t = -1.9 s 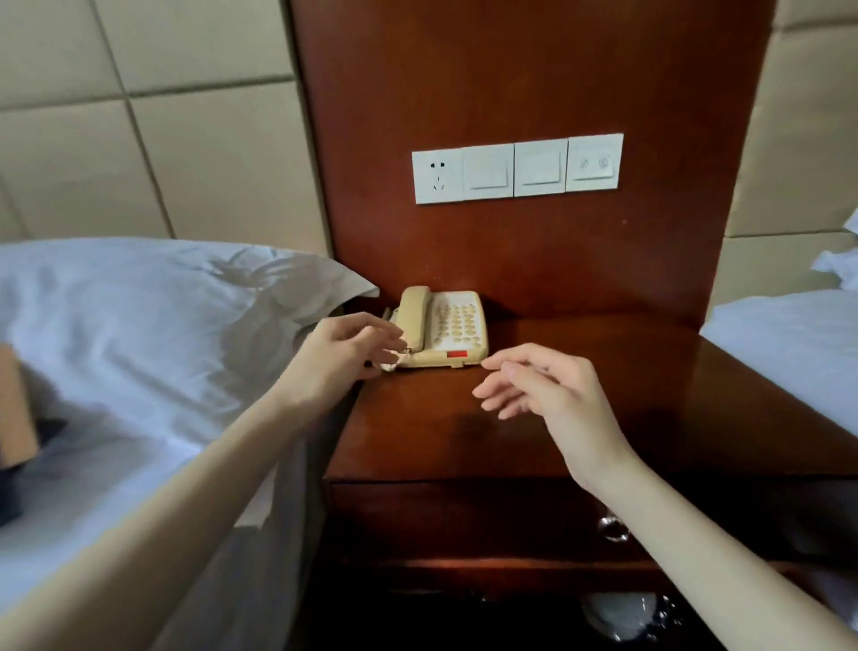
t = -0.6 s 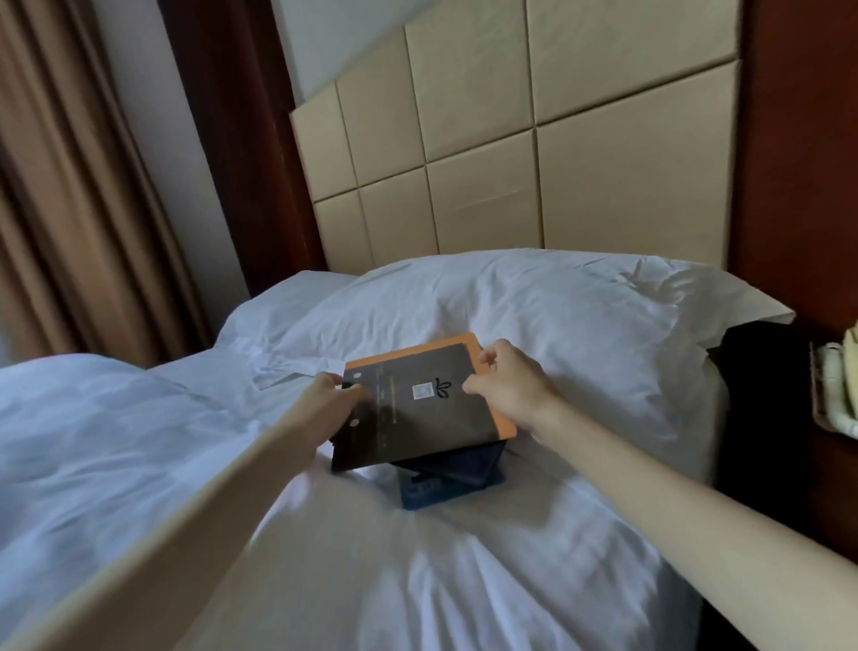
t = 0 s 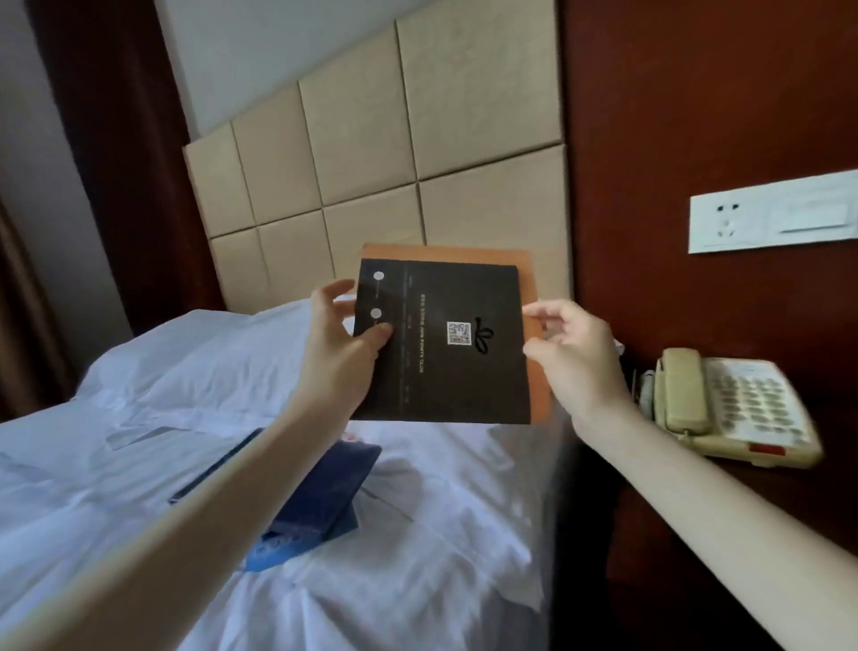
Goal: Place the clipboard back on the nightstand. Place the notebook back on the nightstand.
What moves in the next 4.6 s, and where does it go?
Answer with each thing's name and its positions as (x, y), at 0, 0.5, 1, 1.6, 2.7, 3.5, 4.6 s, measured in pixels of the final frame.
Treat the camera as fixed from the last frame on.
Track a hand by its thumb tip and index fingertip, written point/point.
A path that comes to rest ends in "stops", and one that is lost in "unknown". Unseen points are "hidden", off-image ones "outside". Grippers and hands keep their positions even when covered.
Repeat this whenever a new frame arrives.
black and orange notebook: (449, 336) (854, 319) outside outside outside outside outside
dark blue leather clipboard: (316, 486) hidden hidden hidden hidden hidden (292, 483)
left hand: (380, 319)/(358, 280) (792, 306)/(813, 269) outside outside outside (836, 386)/(856, 397) (291, 432)/(276, 430)
right hand: (527, 345)/(519, 308) outside outside outside outside outside (370, 421)/(370, 418)

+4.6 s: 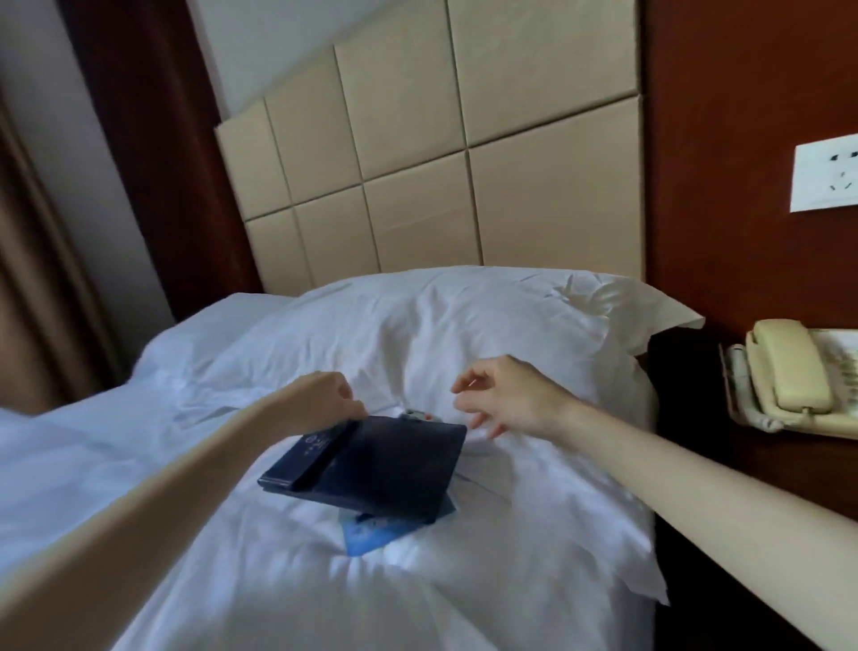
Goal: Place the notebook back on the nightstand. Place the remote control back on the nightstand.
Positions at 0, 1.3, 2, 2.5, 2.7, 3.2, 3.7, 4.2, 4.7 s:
dark blue leather clipboard: (369, 464) (822, 385) outside outside outside outside outside outside outside
left hand: (363, 412)/(346, 410) (727, 304)/(704, 344) outside outside outside outside outside outside (669, 373)/(689, 383)
right hand: (455, 400)/(453, 397) outside outside outside outside outside outside outside (815, 372)/(799, 372)

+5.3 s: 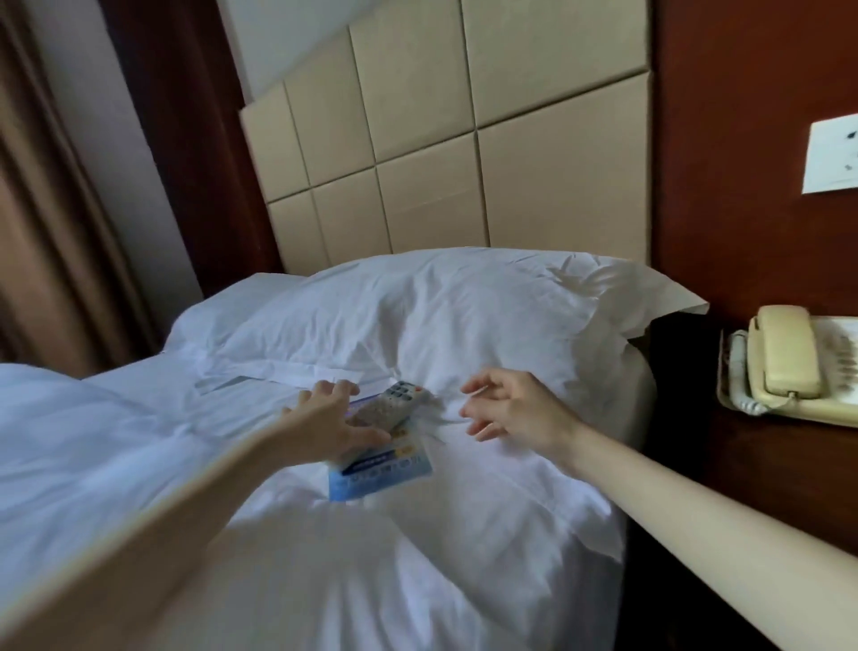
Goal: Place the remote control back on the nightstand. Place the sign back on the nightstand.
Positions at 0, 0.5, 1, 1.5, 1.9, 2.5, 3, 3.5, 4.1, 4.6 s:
grey remote control: (382, 412) (386, 403) (559, 340) outside outside outside outside stops
blue and white sign in acrylic stand: (379, 464) (379, 464) (379, 464) (379, 464) (379, 464) (379, 464) (379, 464) (379, 464) (379, 464) (373, 441)
left hand: (389, 435)/(358, 390) (394, 430)/(369, 402) (550, 399)/(546, 317) outside outside outside outside (671, 372)/(698, 380) (386, 362)/(403, 362) (350, 398)/(353, 392)
right hand: (465, 408)/(463, 396) (415, 419)/(413, 397) (583, 318)/(614, 314) outside outside outside outside (828, 367)/(812, 367) (474, 389)/(467, 388) (418, 435)/(410, 422)

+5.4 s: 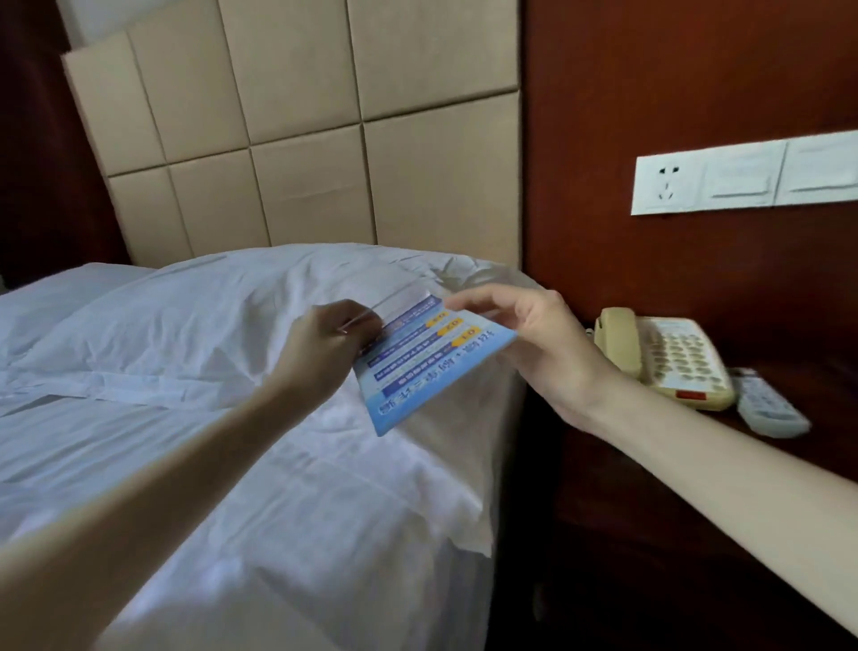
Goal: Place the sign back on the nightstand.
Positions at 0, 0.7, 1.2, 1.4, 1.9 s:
blue and white sign in acrylic stand: (424, 353) (855, 313) outside outside (788, 303)
left hand: (373, 323)/(380, 336) (760, 332)/(826, 349) outside (825, 313)/(826, 308) (734, 322)/(742, 322)
right hand: (453, 341)/(444, 311) outside outside outside outside/(840, 291)

